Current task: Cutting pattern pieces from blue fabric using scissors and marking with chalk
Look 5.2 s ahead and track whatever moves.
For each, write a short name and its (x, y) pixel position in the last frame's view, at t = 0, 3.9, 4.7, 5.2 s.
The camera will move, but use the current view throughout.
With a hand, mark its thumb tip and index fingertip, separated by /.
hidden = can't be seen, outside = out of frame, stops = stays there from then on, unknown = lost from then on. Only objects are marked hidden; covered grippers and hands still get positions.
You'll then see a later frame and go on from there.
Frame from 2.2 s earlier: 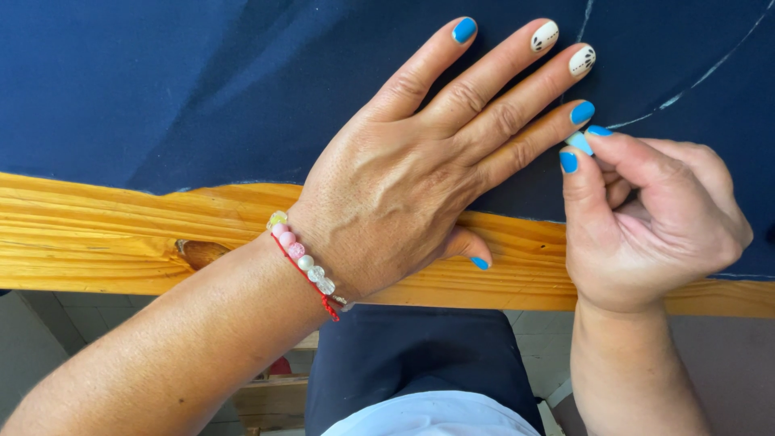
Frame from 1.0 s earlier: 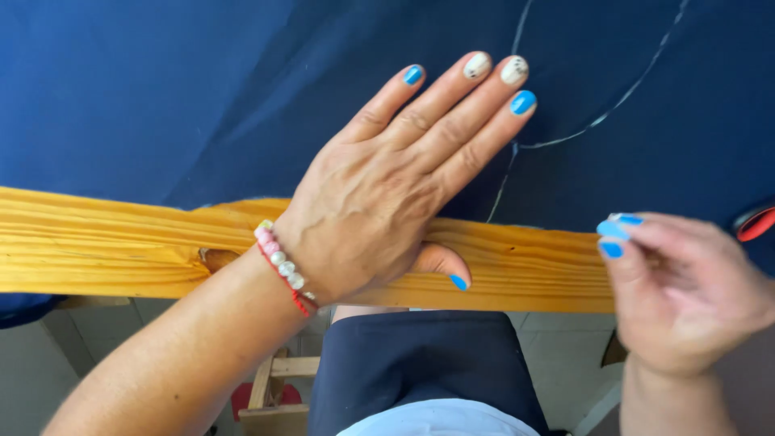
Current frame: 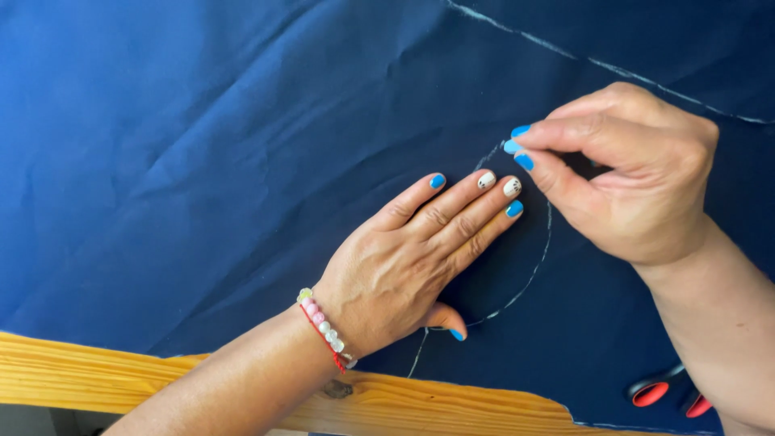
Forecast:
scissors with black and red handles: (668, 385) hidden outside outside
large blue fabric: (363, 157) (363, 157) (363, 157) (345, 255)
left hand: (464, 338)/(517, 211) outside/(364, 359) (348, 419)/(376, 387) (364, 419)/(385, 383)

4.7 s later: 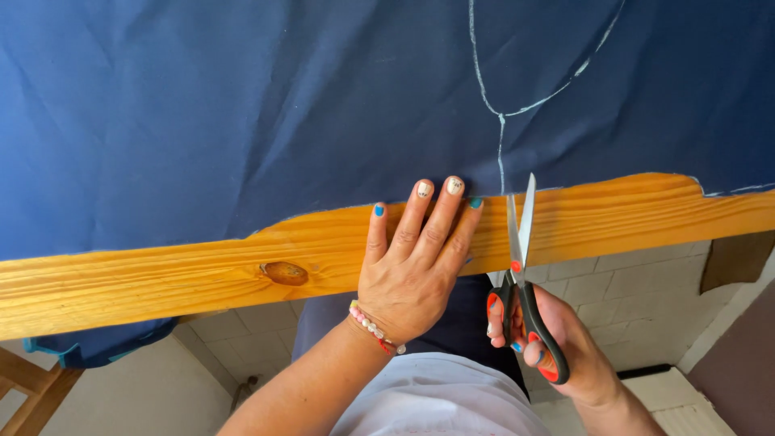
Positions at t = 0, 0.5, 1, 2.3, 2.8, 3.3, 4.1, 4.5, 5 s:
scissors with black and red handles: (518, 276) (505, 247) (501, 245) (508, 225) (514, 202) (514, 202) (592, 175) (582, 168) (567, 183)
large blue fabric: (400, 91) (389, 82) (381, 69) (376, 56) (375, 60) (374, 62) (366, 77) (371, 65) (384, 43)
left hand: (459, 246)/(479, 205) (477, 241)/(489, 195) (482, 243)/(490, 199) (468, 244)/(492, 199) (482, 239)/(491, 197) (480, 242)/(491, 197) (471, 241)/(485, 198) (474, 236)/(486, 194) (482, 236)/(492, 201)
right hand: (532, 353)/(492, 313) (501, 318)/(477, 275) (486, 307)/(486, 296) (490, 287)/(499, 279) (498, 269)/(490, 252) (496, 267)/(495, 254) (608, 251)/(622, 206) (608, 241)/(637, 193) (597, 261)/(620, 212)

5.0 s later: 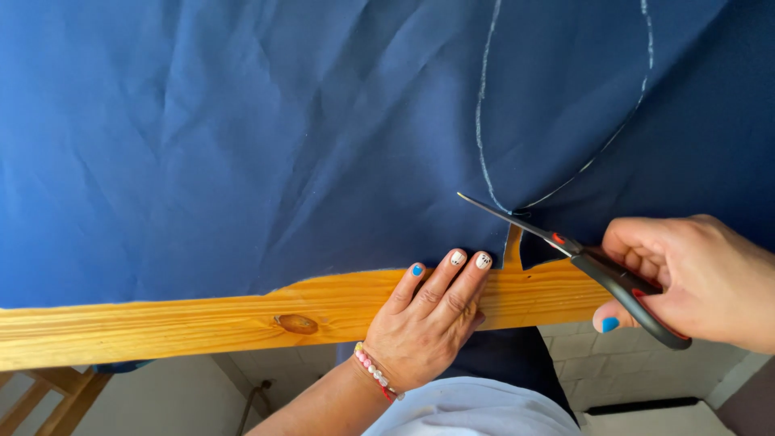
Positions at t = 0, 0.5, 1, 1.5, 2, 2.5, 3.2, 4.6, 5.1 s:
scissors with black and red handles: (572, 248) (563, 247) (559, 252) (531, 265) (518, 267) (513, 269) (507, 276) (491, 282) (477, 277)
large blue fabric: (394, 127) (399, 116) (397, 112) (391, 85) (386, 75) (391, 64) (389, 61) (388, 40) (382, 27)
left hand: (481, 305)/(492, 274) (484, 309)/(491, 271) (488, 309)/(495, 272) (457, 312)/(475, 269) (379, 314)/(453, 246) (383, 315)/(461, 251) (397, 314)/(460, 255) (399, 316)/(468, 254) (391, 327)/(461, 267)
right hand: (597, 330)/(622, 284) (587, 323)/(625, 284) (578, 328)/(621, 293) (538, 339)/(576, 311) (515, 342)/(562, 317) (510, 343)/(552, 317) (500, 350)/(549, 321) (480, 350)/(524, 335) (455, 355)/(505, 331)

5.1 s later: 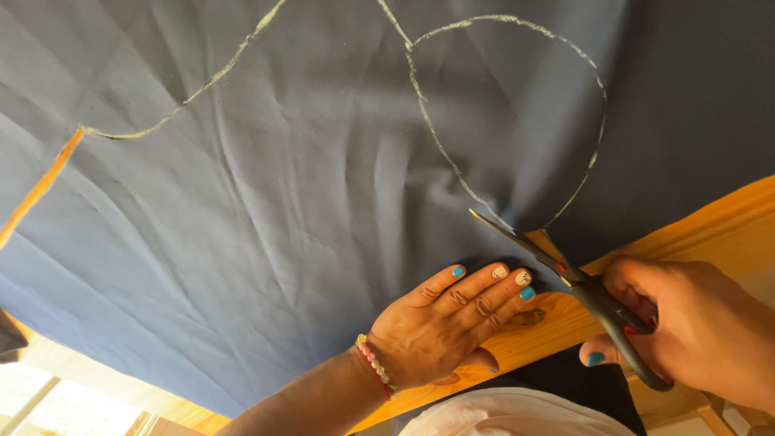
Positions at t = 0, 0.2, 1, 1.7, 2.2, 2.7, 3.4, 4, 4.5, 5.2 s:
scissors with black and red handles: (572, 277) (564, 274) (557, 267) (547, 269) (526, 268) (532, 269) (549, 248) (521, 252) (512, 255) (506, 231)
large blue fabric: (363, 151) (362, 148) (353, 149) (347, 135) (343, 124) (337, 120) (318, 145) (315, 141) (336, 133) (335, 125)
left hand: (500, 362)/(529, 294) (499, 362)/(527, 296) (470, 373)/(529, 301) (436, 346)/(501, 281) (433, 348)/(497, 284) (429, 362)/(490, 290) (388, 323)/(417, 236) (386, 325)/(415, 242) (399, 363)/(459, 304) (398, 366)/(455, 301)
right hand: (584, 365)/(630, 323) (578, 359)/(620, 323) (572, 348)/(613, 314) (550, 339)/(607, 318) (524, 343)/(576, 314) (524, 341)/(571, 316) (538, 322)/(560, 302) (513, 325)/(529, 307) (501, 325)/(530, 316) (498, 309)/(514, 292)

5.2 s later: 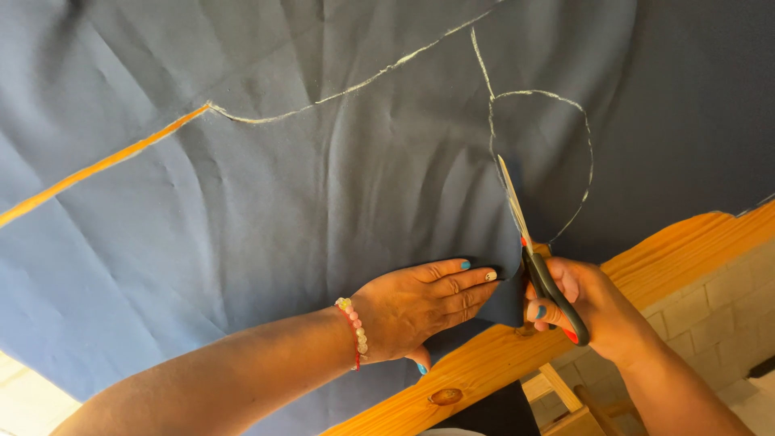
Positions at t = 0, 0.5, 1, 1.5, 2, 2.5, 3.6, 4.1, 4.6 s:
scissors with black and red handles: (529, 248) (525, 246) (518, 236) (513, 225) (507, 220) (503, 207) (501, 188) (497, 183) (497, 176)
large blue fabric: (400, 151) (400, 150) (398, 149) (397, 144) (384, 147) stops
left hand: (430, 373)/(487, 306) (430, 373)/(489, 302) (433, 374)/(463, 309) (433, 374)/(442, 323) (436, 386)/(463, 329) (445, 382)/(448, 328) (460, 392)/(439, 338) stops
right hand: (527, 310)/(532, 299) (522, 306)/(528, 303) (512, 293)/(523, 294) (506, 281)/(514, 285) (490, 270)/(507, 284) (477, 253)/(493, 274) (472, 231)/(483, 257) (460, 230)/(474, 258) (457, 219)/(466, 248)

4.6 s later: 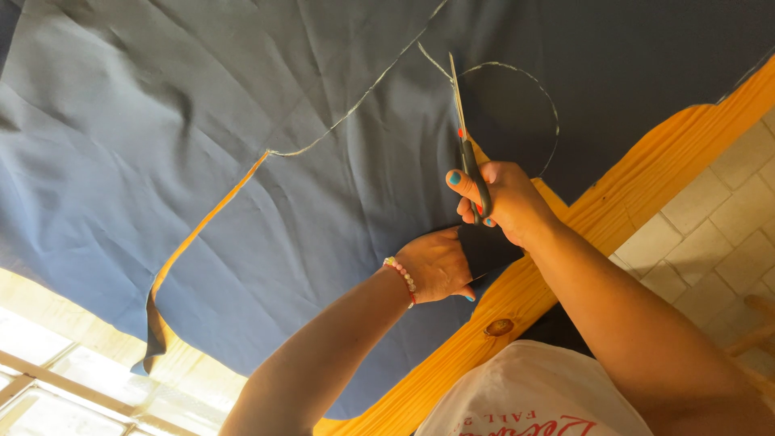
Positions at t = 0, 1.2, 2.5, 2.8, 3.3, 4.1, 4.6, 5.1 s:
scissors with black and red handles: (464, 138) (553, 238) (510, 122) (493, 118) (482, 112) (473, 103) (462, 94) (460, 90)
large blue fabric: (381, 145) (388, 145) stops
left hand: (488, 301)/(461, 271) (474, 301)/(507, 256) (519, 177)/(480, 119) (492, 162)/(480, 143) (486, 165)/(479, 145) stops
right hand: (443, 177)/(461, 198) (556, 277)/(574, 281) (532, 153)/(550, 160) (504, 158)/(530, 164) (492, 153)/(515, 160) (482, 143)/(506, 150) (467, 132)/(498, 147) (464, 129)/(497, 146)

